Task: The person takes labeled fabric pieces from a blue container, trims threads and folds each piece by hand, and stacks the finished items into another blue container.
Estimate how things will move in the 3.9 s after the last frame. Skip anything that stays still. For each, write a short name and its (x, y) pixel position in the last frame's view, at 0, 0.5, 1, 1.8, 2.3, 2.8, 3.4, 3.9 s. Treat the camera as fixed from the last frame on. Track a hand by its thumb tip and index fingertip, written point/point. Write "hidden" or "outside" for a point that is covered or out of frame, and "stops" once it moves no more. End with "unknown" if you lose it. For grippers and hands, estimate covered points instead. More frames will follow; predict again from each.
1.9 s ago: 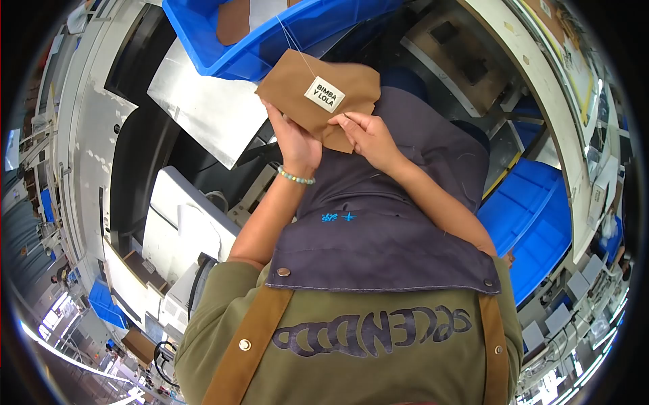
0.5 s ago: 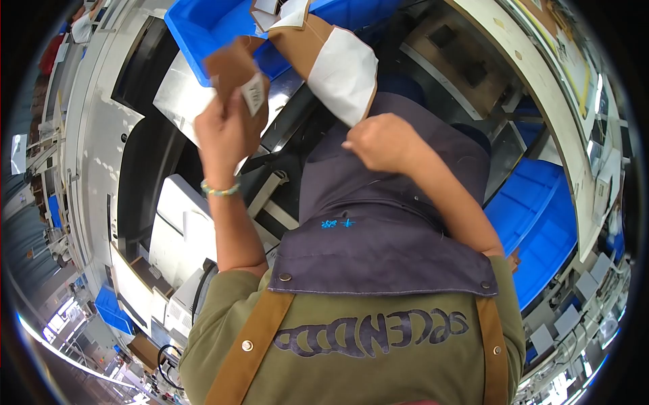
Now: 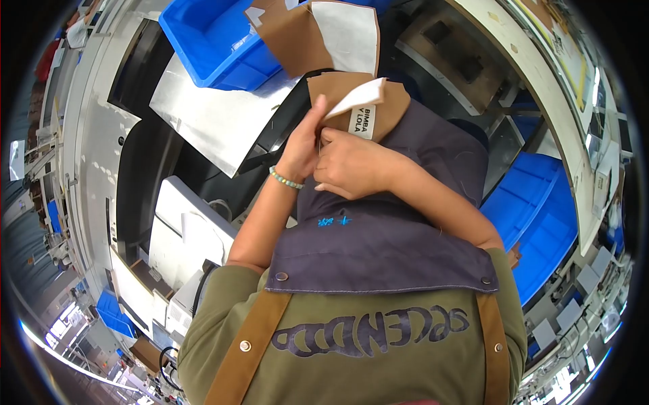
stack of brown labeled fabric pieces: (355, 106) (325, 135) (310, 130) (280, 109) (277, 106) (293, 108) (300, 97) (280, 98)
brown fabric piece with white backing: (324, 38) (329, 44) (343, 51) (280, 106) hidden hidden hidden hidden
brown fabric piece with white backing: hidden hidden hidden (316, 42) (326, 33) (325, 77) (318, 80) (306, 89)
small thread snips: hidden hidden hidden (318, 81) (308, 64) (299, 118) hidden hidden
left hand: (329, 103)/(344, 101) (301, 136)/(322, 116) (275, 128)/(279, 116) (263, 103)/(271, 98) (257, 105)/(266, 100) (278, 101)/(297, 98) (275, 94)/(293, 83) (270, 117)/(289, 102)
right hand: (324, 187)/(334, 175) (360, 77)/(340, 82) (351, 105)/(361, 104) (324, 82)/(324, 70) (319, 63)/(320, 61) (294, 121)/(287, 112) (315, 123)/(312, 78) (308, 136)/(286, 100)

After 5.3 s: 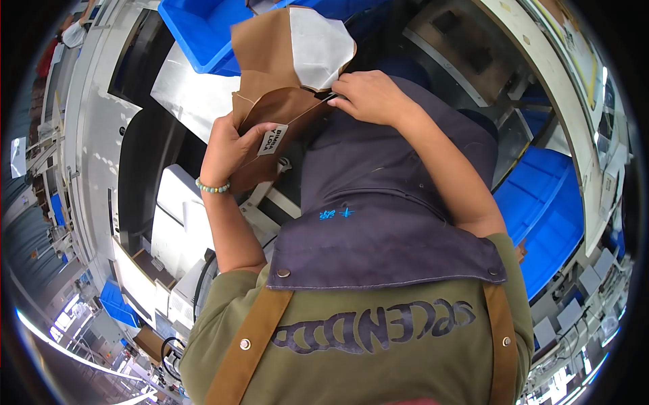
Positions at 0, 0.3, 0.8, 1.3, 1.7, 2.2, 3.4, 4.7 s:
stack of brown labeled fabric pieces: (272, 130) (265, 122) (321, 81) (324, 99) (306, 111) (293, 125) (305, 122) (310, 90)
brown fabric piece with white backing: (299, 49) (331, 47) (331, 76) (331, 95) hidden hidden hidden hidden
brown fabric piece with white backing: hidden hidden (297, 25) (297, 25) (303, 33) (323, 42) hidden hidden
brown fabric piece with white backing: hidden hidden hidden hidden hidden hidden (280, 38) (320, 85)
left hand: (271, 121)/(265, 118) (253, 104)/(246, 102) (309, 86)/(323, 82) (301, 85)/(311, 81) (279, 127)/(293, 110) (266, 119)/(271, 109) (294, 129)/(287, 132) (292, 102)/(302, 89)
right hand: (333, 100)/(343, 93) (345, 98)/(358, 96) (323, 153)/(327, 140) (330, 132)/(318, 126) (341, 77)/(320, 78) (344, 94)/(353, 91) (344, 53)/(323, 60) (307, 128)/(311, 144)

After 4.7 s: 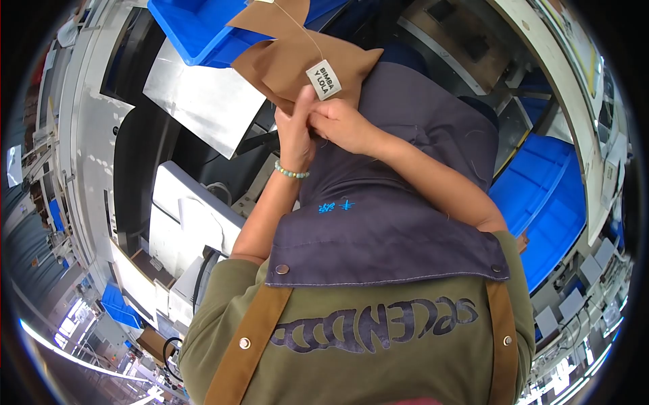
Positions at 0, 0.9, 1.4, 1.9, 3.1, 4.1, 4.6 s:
stack of brown labeled fabric pieces: (304, 76) (276, 104) (263, 92) (285, 80) (247, 99) (296, 103) (290, 104)
brown fabric piece with white backing: (274, 15) (335, 33) (298, 59) (299, 77) hidden hidden hidden
brown fabric piece with white backing: hidden hidden hidden (275, 13) (335, 33) (299, 103) hidden
brown fabric piece with white backing: hidden hidden hidden hidden hidden (282, 27) (343, 32)
left hand: (286, 89)/(296, 76) (256, 107)/(253, 108) (252, 90)/(257, 82) (273, 80)/(275, 74) (223, 99)/(222, 98) (285, 114)/(285, 110) (269, 108)/(258, 116)
right hand: (302, 116)/(307, 132) (338, 77)/(348, 77) (327, 85)/(323, 98) (323, 94)/(313, 102) (357, 67)/(368, 68) (334, 45)/(312, 52) (342, 81)/(356, 77)

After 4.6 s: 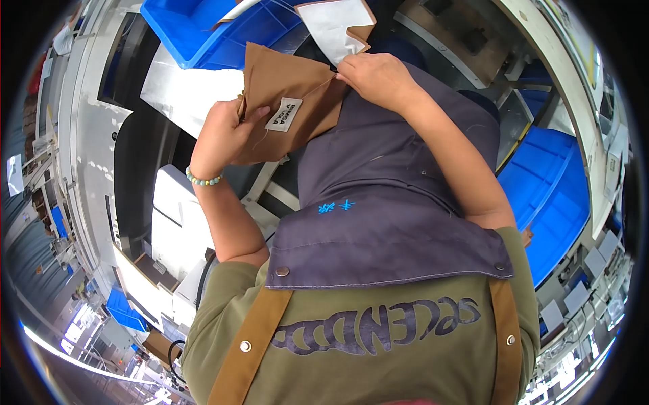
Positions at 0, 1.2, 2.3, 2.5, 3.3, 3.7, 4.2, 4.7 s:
stack of brown labeled fabric pieces: (286, 103) (302, 101) (321, 77) (310, 72) (277, 106) (237, 88) (317, 64) (297, 105)
brown fabric piece with white backing: hidden (270, 35) (331, 73) (316, 72) hidden hidden hidden hidden
brown fabric piece with white backing: hidden hidden (263, 21) (263, 21) (343, 34) (352, 28) (328, 59) hidden
left hand: (264, 108)/(254, 116) (287, 126)/(280, 122) (297, 84)/(308, 79) (295, 82)/(296, 78) (250, 114)/(244, 119) (216, 92)/(217, 94) (297, 85)/(309, 79) (284, 121)/(284, 119)
right hand: (338, 78)/(352, 74) (329, 54)/(307, 58) (315, 144)/(324, 134) (303, 143)/(310, 136) (335, 81)/(343, 77) (349, 80)/(357, 79) (305, 149)/(314, 141) (316, 56)/(299, 60)

